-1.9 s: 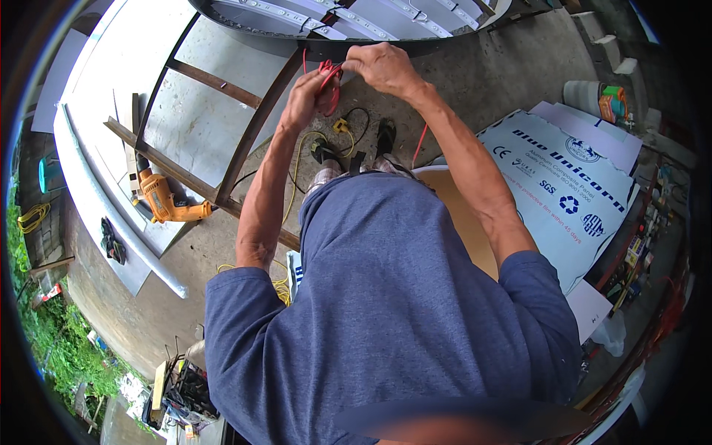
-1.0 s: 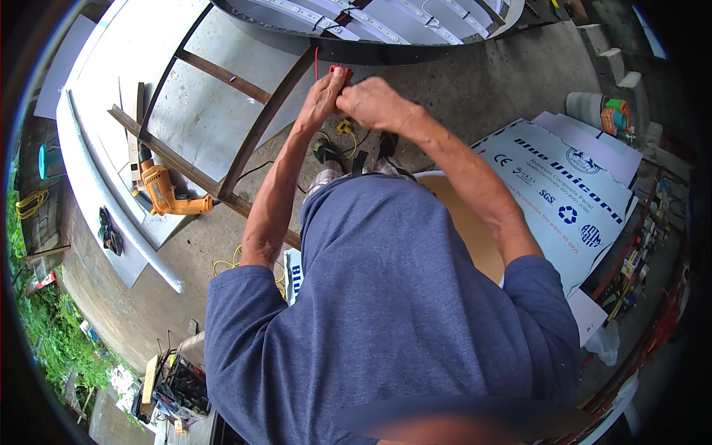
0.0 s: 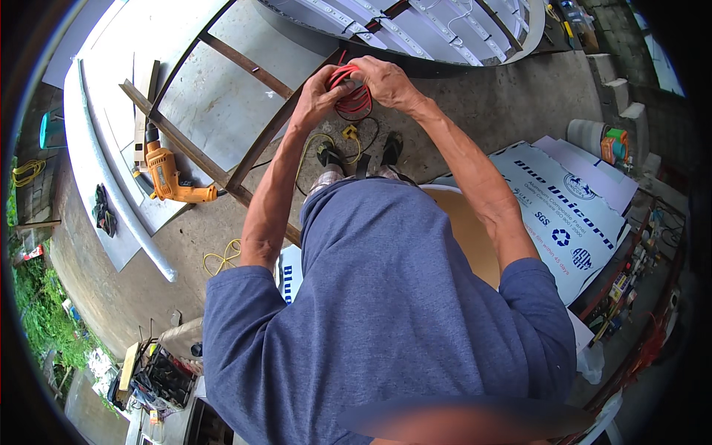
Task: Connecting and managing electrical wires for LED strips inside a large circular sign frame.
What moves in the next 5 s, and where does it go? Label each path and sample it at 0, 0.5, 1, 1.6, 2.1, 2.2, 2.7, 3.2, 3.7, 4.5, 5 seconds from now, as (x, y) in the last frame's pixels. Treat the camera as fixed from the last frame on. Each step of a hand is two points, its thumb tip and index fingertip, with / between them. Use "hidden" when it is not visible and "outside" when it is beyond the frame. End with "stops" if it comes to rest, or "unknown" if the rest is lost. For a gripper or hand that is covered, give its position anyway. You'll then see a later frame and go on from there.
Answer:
coil of red wire: (352, 91) (371, 95) (408, 99) (381, 114) (400, 90) (385, 93) (366, 102) (359, 96) (352, 92) (350, 90) (347, 102)
left hand: (353, 88)/(349, 78) (347, 107)/(337, 107) (361, 104)/(352, 85) (332, 85)/(349, 85) (357, 88)/(372, 110) (360, 82)/(389, 110) (342, 87)/(354, 93) (320, 74)/(351, 87) (319, 71)/(330, 87) (319, 64)/(330, 82) (329, 75)/(338, 93)
right hand: (352, 76)/(351, 66) (392, 84)/(383, 90) (432, 104)/(419, 103) (391, 95)/(391, 88) (412, 92)/(417, 78) (402, 106)/(403, 88) (380, 128)/(370, 116) (380, 119)/(371, 111) (391, 117)/(389, 96) (382, 128)/(374, 137) (382, 97)/(376, 77)

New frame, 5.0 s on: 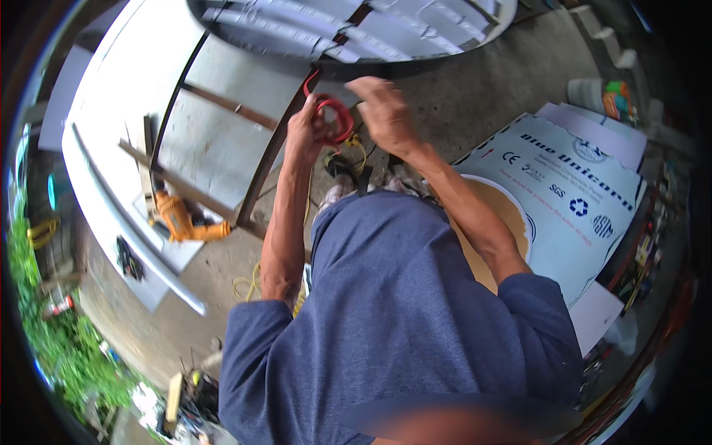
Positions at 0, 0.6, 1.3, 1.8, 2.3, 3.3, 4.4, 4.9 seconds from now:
coil of red wire: (333, 120) (311, 128) (320, 135) (305, 130) hidden hidden hidden hidden
left hand: (309, 97)/(322, 113) (291, 105)/(294, 123) (291, 122)/(302, 117) (293, 124)/(297, 127) outside (539, 70)/(533, 72) (522, 58)/(517, 62) (516, 58)/(513, 61)
right hand: (364, 109)/(354, 91) (301, 114)/(277, 110) (295, 125)/(284, 118) (499, 9)/(493, 6) (620, 136)/(620, 135) (579, 377)/(578, 376) (569, 358)/(571, 360) (573, 366)/(567, 367)

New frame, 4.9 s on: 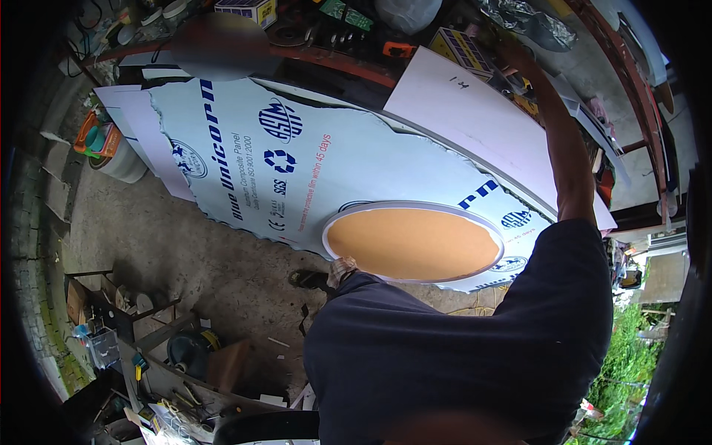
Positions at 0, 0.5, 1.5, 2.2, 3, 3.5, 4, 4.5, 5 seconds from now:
coil of red wire: hidden hidden (414, 431) (427, 423) (425, 424) (427, 420) (424, 421) (418, 423) (423, 426)
black cable tie: hidden hidden outside outside (420, 423) (424, 422) (421, 423) hidden hidden
left hand: (242, 365)/(245, 362) (249, 372)/(252, 369) (415, 439)/(413, 435) (431, 430)/(425, 427) (426, 429)/(421, 424) (428, 428)/(426, 420) (425, 422)/(420, 420) (419, 423)/(417, 423) (425, 436)/(424, 435)
right hand: (490, 41)/(488, 43) (519, 35)/(513, 35) outside outside (419, 423)/(420, 420) (421, 420)/(419, 420) (421, 425)/(418, 425) (420, 431)/(419, 429) (426, 440)/(423, 440)

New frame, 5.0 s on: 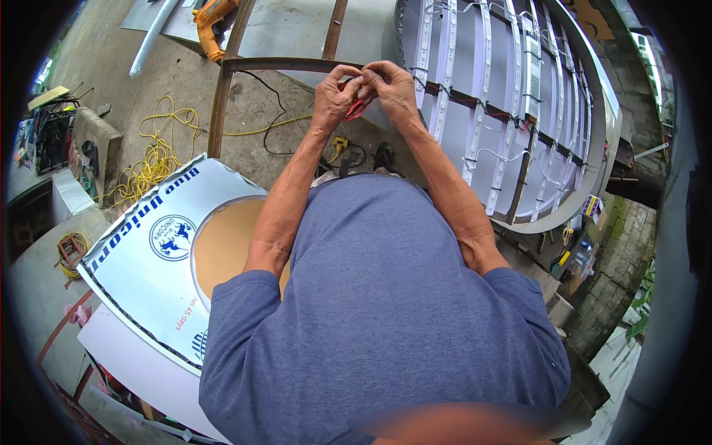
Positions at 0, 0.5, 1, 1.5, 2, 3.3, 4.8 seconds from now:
coil of red wire: (356, 105) (355, 107) (357, 106) (361, 90) (362, 88) (365, 89) (372, 95)
left hand: (360, 78)/(359, 75) (353, 76)/(354, 75) (356, 79)/(355, 78) (358, 82)/(358, 81) (358, 82)/(357, 82) (367, 91)/(366, 84) (366, 92)/(373, 87)
right hand: (365, 73)/(366, 70) (365, 78)/(366, 75) (371, 79)/(366, 75) (372, 80)/(368, 76) (372, 82)/(369, 77) (374, 99)/(378, 98) (387, 84)/(385, 92)

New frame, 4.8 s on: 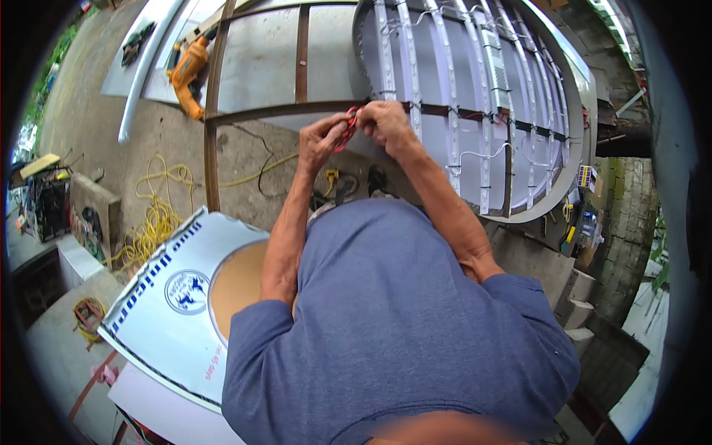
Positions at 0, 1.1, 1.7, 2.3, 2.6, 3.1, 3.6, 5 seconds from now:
coil of red wire: (348, 127) (342, 130) (337, 125) (333, 133) (332, 133) (337, 131) (340, 131) (341, 150)
left hand: (343, 125)/(348, 118) (339, 143)/(340, 136) (336, 134)/(333, 128) (336, 141)/(331, 140) (336, 140)/(331, 140) (345, 140)/(338, 140) (345, 142)/(338, 139) (303, 190)/(309, 193)
right hand: (359, 114)/(359, 122) (341, 140)/(338, 145) (341, 137)/(338, 142) (336, 143)/(331, 149) (336, 143)/(335, 150) (342, 142)/(344, 149) (345, 143)/(345, 152) (389, 187)/(387, 189)

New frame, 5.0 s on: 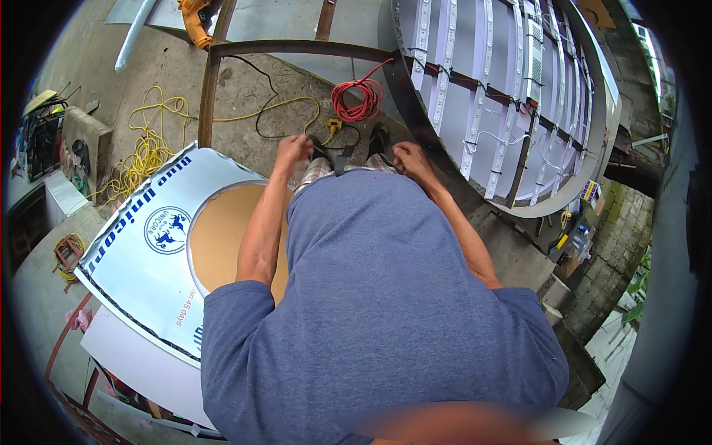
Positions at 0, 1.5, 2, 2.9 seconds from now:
left hand: (304, 135)/(309, 139) (324, 188)/(323, 188) (351, 184)/(351, 185) (434, 217)/(428, 213)
right hand: (396, 148)/(393, 150) (444, 225)/(439, 227) (473, 249)/(469, 246) (558, 201)/(556, 196)

